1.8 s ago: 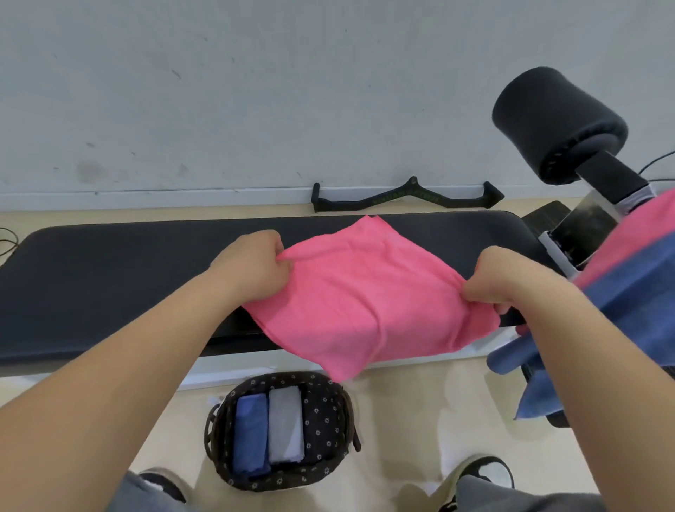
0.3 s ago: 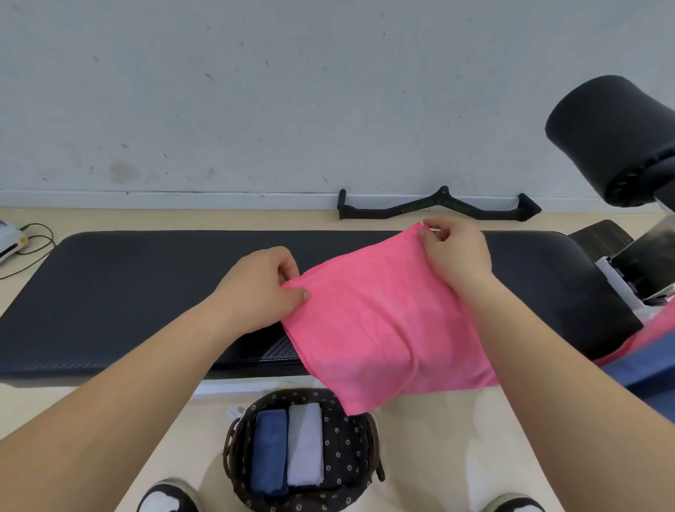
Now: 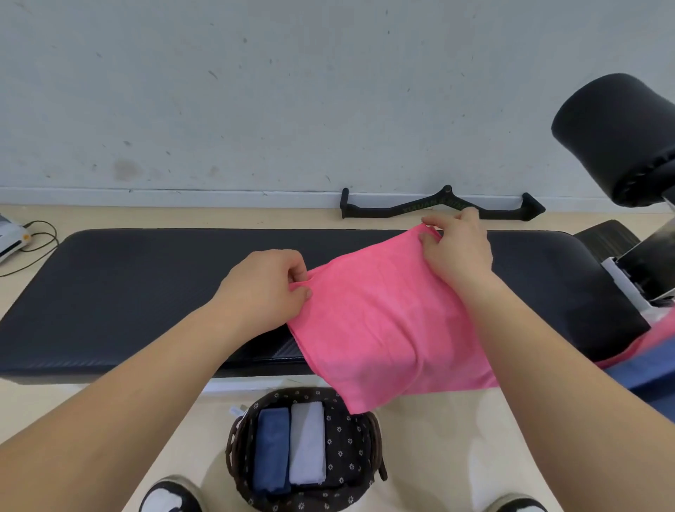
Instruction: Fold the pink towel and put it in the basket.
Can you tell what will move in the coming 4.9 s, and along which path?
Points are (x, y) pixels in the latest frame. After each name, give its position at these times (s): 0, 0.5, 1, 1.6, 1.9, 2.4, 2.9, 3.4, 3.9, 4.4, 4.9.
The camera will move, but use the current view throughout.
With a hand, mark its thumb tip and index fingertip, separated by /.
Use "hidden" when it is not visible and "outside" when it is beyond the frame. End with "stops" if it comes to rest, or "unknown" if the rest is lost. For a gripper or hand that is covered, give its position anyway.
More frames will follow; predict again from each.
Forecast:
pink towel: (390, 317) (390, 318) (396, 320) (394, 308) (394, 309) (396, 311) (400, 321) (408, 315) (400, 306) (413, 343) (403, 322)
left hand: (307, 290)/(303, 286) (300, 278)/(294, 280) (300, 285)/(291, 285) (322, 251)/(326, 226) (361, 344)/(348, 332) (301, 401)/(321, 367) (307, 397)/(325, 381) (337, 360)/(360, 339) (286, 314)/(297, 339) (300, 301)/(313, 313) (319, 286)/(315, 279)
right hand: (424, 231)/(421, 221) (436, 233)/(432, 235) (448, 227)/(453, 235) (477, 227)/(474, 211) (480, 301)/(511, 329) (483, 372)/(486, 378) (538, 398)/(539, 378) (362, 401)/(377, 353) (532, 387)/(497, 388) (520, 329)/(537, 329) (489, 287)/(489, 288)

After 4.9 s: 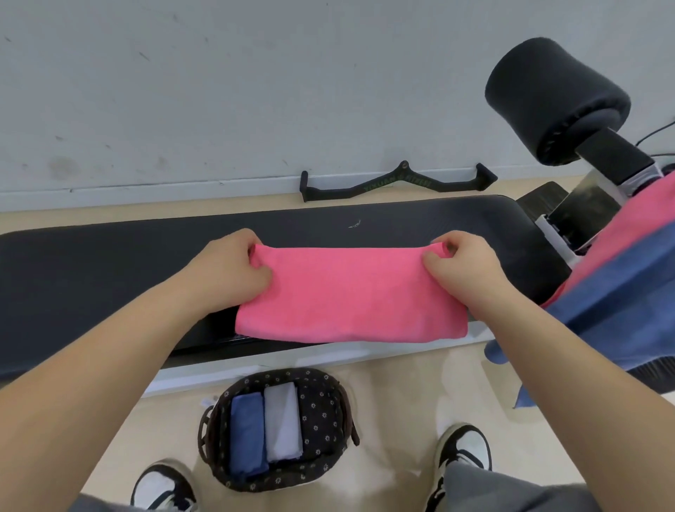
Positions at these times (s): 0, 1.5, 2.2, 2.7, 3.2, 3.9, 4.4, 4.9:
pink towel: (351, 293) (356, 277) (353, 272) (358, 273) (345, 272) (347, 282) (371, 281) (365, 282)
left hand: (265, 266)/(261, 260) (352, 217)/(348, 218) (327, 259)/(292, 278) (344, 282)/(348, 260) (335, 271)/(303, 257) (356, 264)/(343, 244) (381, 268)/(376, 274) (394, 294)/(354, 239)
right hand: (429, 251)/(430, 253) (393, 245)/(386, 246) (372, 263)/(388, 270) (387, 235)/(396, 226) (350, 268)/(355, 232) (323, 321)/(339, 243) (370, 295)/(367, 264) (374, 251)/(392, 283)

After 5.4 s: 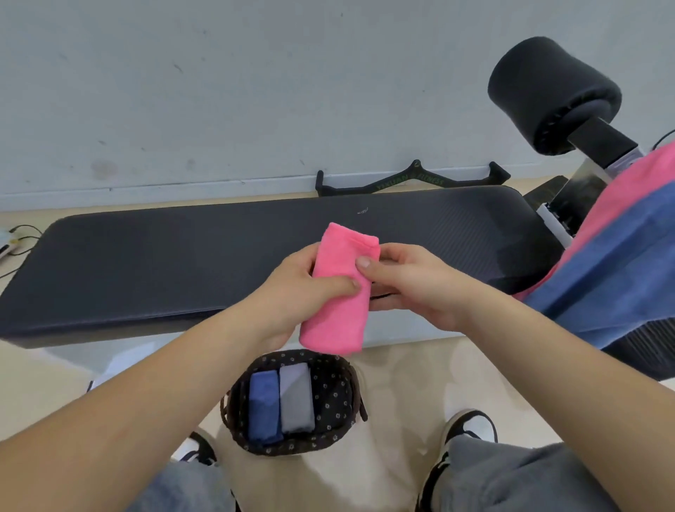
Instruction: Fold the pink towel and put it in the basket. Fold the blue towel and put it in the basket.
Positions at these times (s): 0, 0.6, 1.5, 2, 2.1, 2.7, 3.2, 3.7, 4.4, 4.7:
pink towel: (341, 290) (320, 385) (321, 387) (330, 394) (331, 393) (327, 397) stops
blue towel: (617, 269) (617, 269) (617, 269) (617, 269) (617, 269) (617, 269) outside outside (629, 179) (503, 164)
left hand: (359, 285)/(357, 260) (316, 355)/(320, 341) (302, 403)/(309, 385) (332, 416)/(331, 376) (336, 418)/(331, 375) (357, 376)/(362, 366) (554, 321)/(558, 311) outside outside outside/(598, 31)
right hand: (357, 265)/(348, 269) (317, 400)/(320, 380) (329, 409)/(331, 406) (345, 366)/(351, 379) (345, 367)/(352, 379) (372, 365)/(383, 364) (637, 233)/(612, 242) outside outside outside

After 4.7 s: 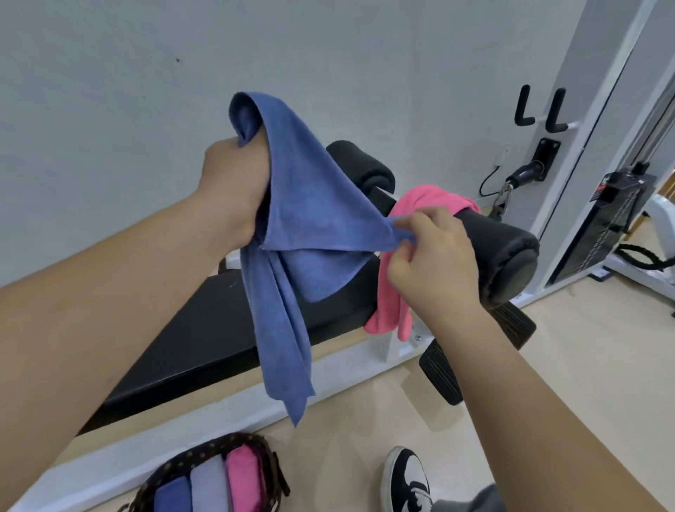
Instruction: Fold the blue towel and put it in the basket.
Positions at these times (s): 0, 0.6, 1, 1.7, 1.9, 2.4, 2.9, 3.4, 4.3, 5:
blue towel: (301, 227) (203, 350) (229, 353) (200, 358) (205, 351) (206, 340) (195, 341) (203, 344) (255, 339) (253, 334)
left hand: (284, 124)/(271, 155) (189, 289)/(196, 297) (87, 337)/(118, 330) (45, 335)/(73, 329) (50, 315)/(67, 309) (27, 341)/(14, 344) outside (128, 323)/(123, 299) (325, 268)/(329, 257) (327, 278)/(336, 274)
right hand: (410, 247)/(399, 230) (214, 282)/(194, 277) (277, 275)/(267, 274) (264, 266)/(256, 270) (267, 256)/(261, 259) (111, 346)/(130, 311) (104, 338)/(114, 304) (182, 308)/(201, 286) (323, 284)/(328, 287) (339, 317)/(364, 326)

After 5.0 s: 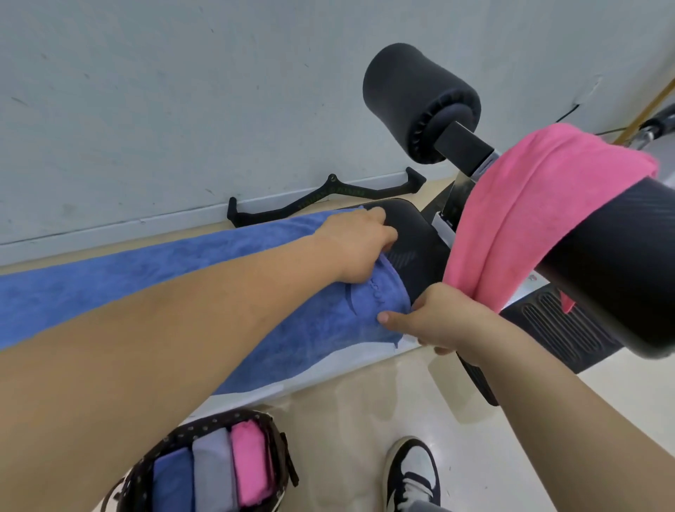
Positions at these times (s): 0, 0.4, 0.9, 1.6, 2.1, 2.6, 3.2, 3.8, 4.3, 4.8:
blue towel: (264, 311) (292, 323) (283, 316) (157, 324) (117, 322) (136, 339) (186, 343) (199, 345) (190, 343) (190, 345)
left hand: (366, 254)/(380, 249) (363, 227)/(366, 204) (346, 207)/(351, 206) (79, 312)/(86, 293) (16, 282)/(18, 250) (51, 326)/(0, 337) (126, 293)/(106, 304) (107, 365)/(65, 360) (87, 375)/(57, 370) (49, 370)/(34, 381)
right hand: (381, 315)/(415, 332) (437, 297)/(456, 287) (399, 280)/(420, 291) (87, 373)/(101, 392) (19, 378)/(47, 390) (191, 275)/(220, 254) (294, 332)/(305, 334) (196, 280)/(216, 261) (204, 243)/(212, 228) (202, 244)/(204, 229)

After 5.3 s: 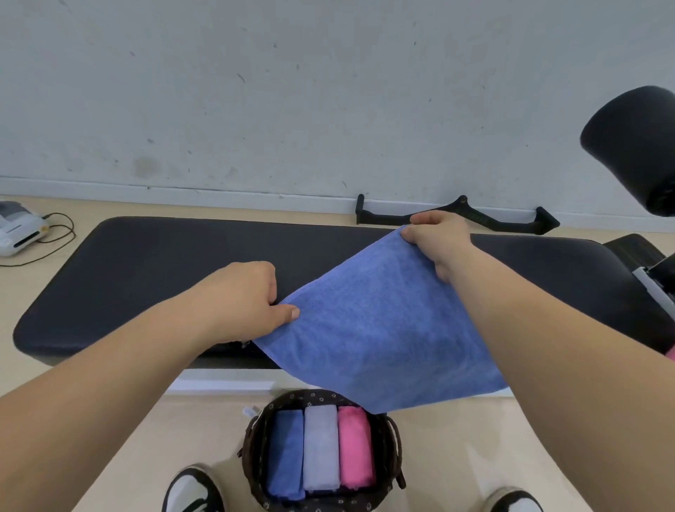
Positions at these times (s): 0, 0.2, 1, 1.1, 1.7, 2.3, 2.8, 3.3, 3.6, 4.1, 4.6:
blue towel: (385, 327) (391, 326) (462, 355) (458, 369) (412, 327) (413, 311) (409, 317) (428, 327) (429, 324) (431, 323) (429, 331)
left hand: (295, 307)/(267, 304) (302, 326)/(268, 323) (366, 305)/(353, 311) (375, 287)/(366, 297) (319, 230)/(328, 238) (353, 279)/(347, 280) (346, 393)/(343, 400) (318, 406)/(365, 364) (278, 362)/(333, 337) (294, 319)/(310, 316) (303, 348)/(331, 344)
right hand: (403, 232)/(409, 220) (396, 231)/(406, 235) (617, 269)/(614, 285) (619, 271)/(606, 273) (501, 239)/(499, 230) (457, 283)/(452, 290) (507, 356)/(530, 386) (537, 382)/(546, 377) (602, 423)/(545, 361) (582, 393)/(566, 363) (580, 376)/(564, 380)

